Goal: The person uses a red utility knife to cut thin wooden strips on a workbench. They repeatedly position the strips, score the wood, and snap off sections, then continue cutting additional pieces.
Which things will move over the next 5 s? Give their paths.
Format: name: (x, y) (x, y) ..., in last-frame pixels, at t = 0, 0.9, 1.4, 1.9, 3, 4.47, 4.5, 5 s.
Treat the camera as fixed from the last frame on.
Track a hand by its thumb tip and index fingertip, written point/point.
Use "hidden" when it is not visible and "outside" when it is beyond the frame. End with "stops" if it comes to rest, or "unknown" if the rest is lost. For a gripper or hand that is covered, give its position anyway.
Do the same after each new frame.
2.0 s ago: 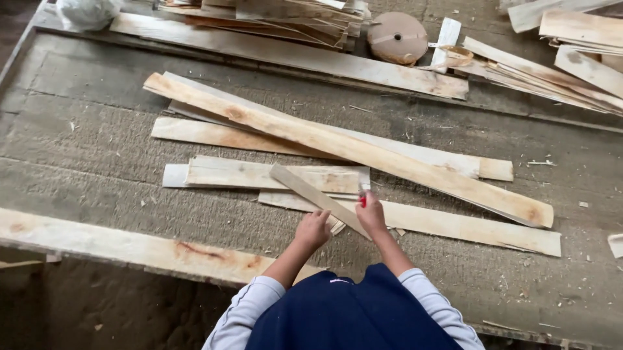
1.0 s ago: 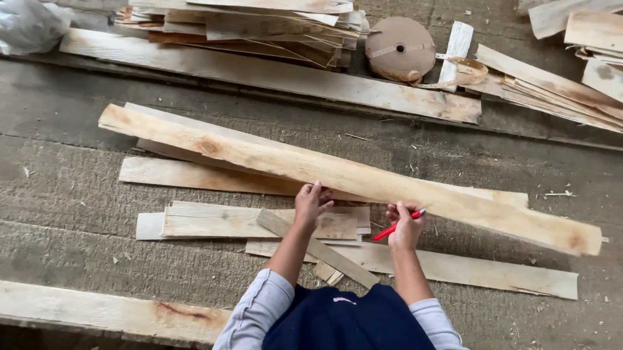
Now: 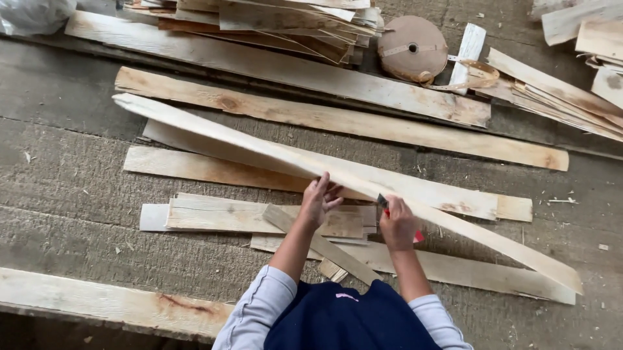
red utility knife: (397, 218) (366, 282) (350, 258) (344, 256) (377, 258) (321, 301) (319, 300) (287, 326)
narrow wooden straightedge: (323, 247) (323, 247) (310, 237) (307, 239) (315, 213) (300, 277) (299, 274) (284, 289)
long pale wood strip: (350, 183) (328, 252) (343, 285) (354, 300) (378, 292) (423, 305) (422, 304) (414, 319)
left hand: (327, 173)/(326, 176) (318, 251)/(317, 249) (338, 295)/(338, 293) (344, 313)/(347, 311) (376, 309)/(376, 310) (252, 268)/(260, 240) (253, 268)/(261, 241) (262, 280)/(275, 256)
right hand: (389, 208)/(385, 201) (353, 281)/(352, 259) (344, 275)/(352, 261) (336, 274)/(346, 260) (361, 255)/(359, 248) (306, 308)/(311, 290) (302, 308)/(308, 290) (270, 319)/(286, 296)

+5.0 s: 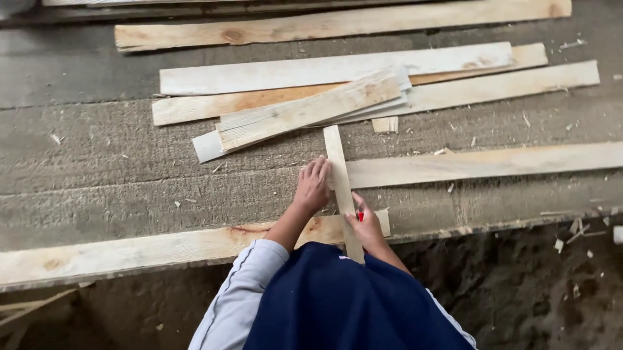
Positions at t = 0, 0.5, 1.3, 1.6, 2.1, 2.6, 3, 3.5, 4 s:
red utility knife: (360, 216) (368, 231) (362, 229) (373, 220) (361, 192) (360, 200) (358, 210) (351, 198) (351, 198)
long pale wood strip: (477, 164) (490, 161) (491, 161) (487, 161) stops
left hand: (324, 188)/(329, 162) (345, 195)/(342, 168) (343, 196)/(342, 170) (341, 197)/(342, 171) (339, 204)/(341, 171) stops
right hand: (344, 214)/(350, 193) (344, 218)/(354, 197) (340, 225)/(354, 196) (362, 205)/(368, 191) (346, 184)/(357, 182) (347, 185)/(356, 183) (350, 211)/(358, 207) (338, 209)/(352, 192) (337, 210)/(352, 192)

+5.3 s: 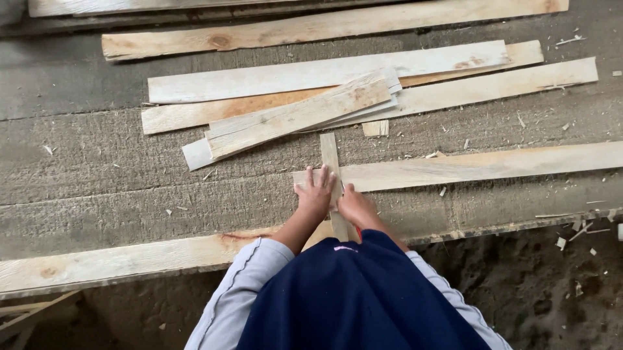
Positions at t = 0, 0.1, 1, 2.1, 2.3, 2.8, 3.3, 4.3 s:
red utility knife: (354, 222) (355, 228) (353, 210) (351, 207) (351, 212) (354, 213) (346, 210) (352, 205)
right hand: (342, 196)/(348, 191) (342, 203)/(350, 197) (339, 182)/(344, 180) (341, 187)/(347, 185) (338, 184)/(345, 182) (340, 191)/(346, 186) (342, 215)/(349, 208) (338, 183)/(345, 177)

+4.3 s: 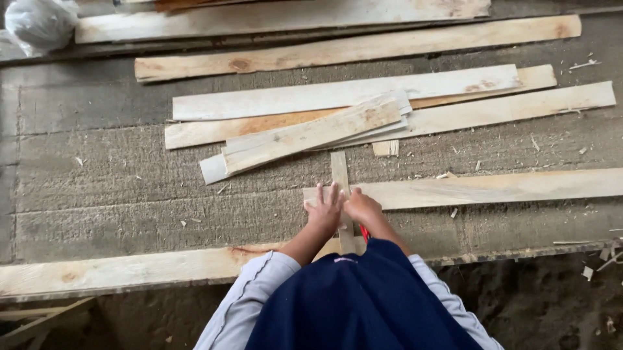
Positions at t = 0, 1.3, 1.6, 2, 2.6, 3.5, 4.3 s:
red utility knife: (361, 224) (373, 204) (421, 184) (419, 206) (460, 208) (487, 225) (543, 181)
narrow wooden straightedge: (344, 205) (354, 195) (381, 162) (415, 162) stops
long pale wood strip: (482, 189) (521, 193) (521, 193) (554, 194) (568, 200) (484, 222) (438, 175)
left hand: (343, 226)/(342, 194) (327, 210)/(326, 187) (339, 205)/(344, 190) (371, 217)/(370, 190) (374, 220)/(377, 193) (378, 211)/(380, 212) (468, 171)/(451, 172)
right hand: (347, 201)/(355, 195) (362, 216)/(374, 209) (407, 182)/(406, 170) (407, 214)/(401, 192) (453, 212)/(439, 191) (475, 239)/(470, 203) (524, 199)/(524, 156)

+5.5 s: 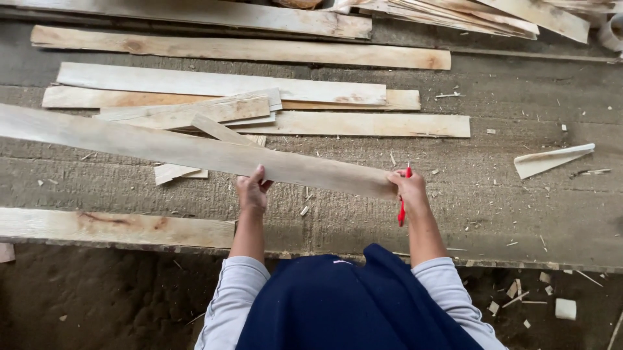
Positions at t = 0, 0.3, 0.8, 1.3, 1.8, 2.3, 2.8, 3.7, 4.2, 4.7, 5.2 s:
red utility knife: (405, 194) (374, 166) (372, 171) (423, 174) (447, 199) (436, 215) (443, 217) (474, 252) (472, 240) (473, 225) (488, 238)
long pale wood strip: (190, 152) (175, 139) (259, 153) (379, 181) (467, 225) (473, 228) (495, 245) (500, 245) (502, 246) (517, 247) (527, 245)
left hand: (261, 168)/(254, 167) (282, 167)/(282, 170) (286, 162)/(290, 165) (348, 177)/(354, 180) (406, 228)/(406, 233) (377, 231)/(378, 204) (399, 251)/(396, 220) (398, 248)/(402, 231) (399, 248)/(402, 230) (405, 235)/(409, 225) (415, 242)/(417, 231)
right hand: (388, 175)/(394, 175) (360, 170)/(372, 156) (373, 195)/(370, 156) (418, 189)/(418, 183) (446, 214)/(446, 209) (419, 222)/(420, 208) (444, 228)/(446, 224) (457, 244)/(448, 243) (453, 241)/(457, 231) (467, 236)/(468, 231) (478, 238)/(475, 231)

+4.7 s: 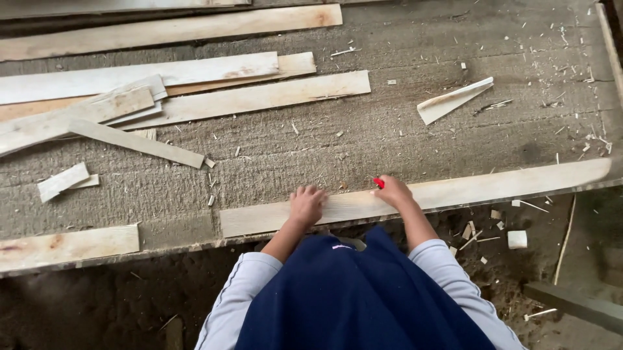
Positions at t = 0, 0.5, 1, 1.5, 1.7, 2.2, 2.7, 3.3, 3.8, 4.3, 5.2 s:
red utility knife: (380, 183) (398, 193) (390, 198) (385, 192) (423, 198) (481, 187) (477, 181) (509, 178) (513, 186) (501, 181) (513, 185)
long pale wood strip: (417, 196) (427, 193) (428, 194) (429, 192) (433, 194) (425, 198) (436, 195) (461, 190) (464, 191) (463, 190) (457, 190)
left hand: (321, 205)/(325, 195) (331, 210)/(332, 199) (332, 212)/(332, 197) (354, 213)/(358, 198) (381, 210)/(389, 194) (423, 193)/(419, 183) (427, 187)/(425, 181) (467, 189)/(465, 180) (472, 192)/(476, 178) (457, 196)/(459, 179) (447, 193)/(449, 183)
right hand: (375, 194)/(378, 190) (388, 194)/(387, 188) (379, 202)/(380, 190) (382, 198)/(386, 193) (412, 197)/(415, 189) (465, 190)/(468, 180) (461, 184)/(465, 177) (503, 179)/(502, 173) (497, 190)/(501, 175) (496, 193)/(497, 174) (503, 189)/(501, 176)

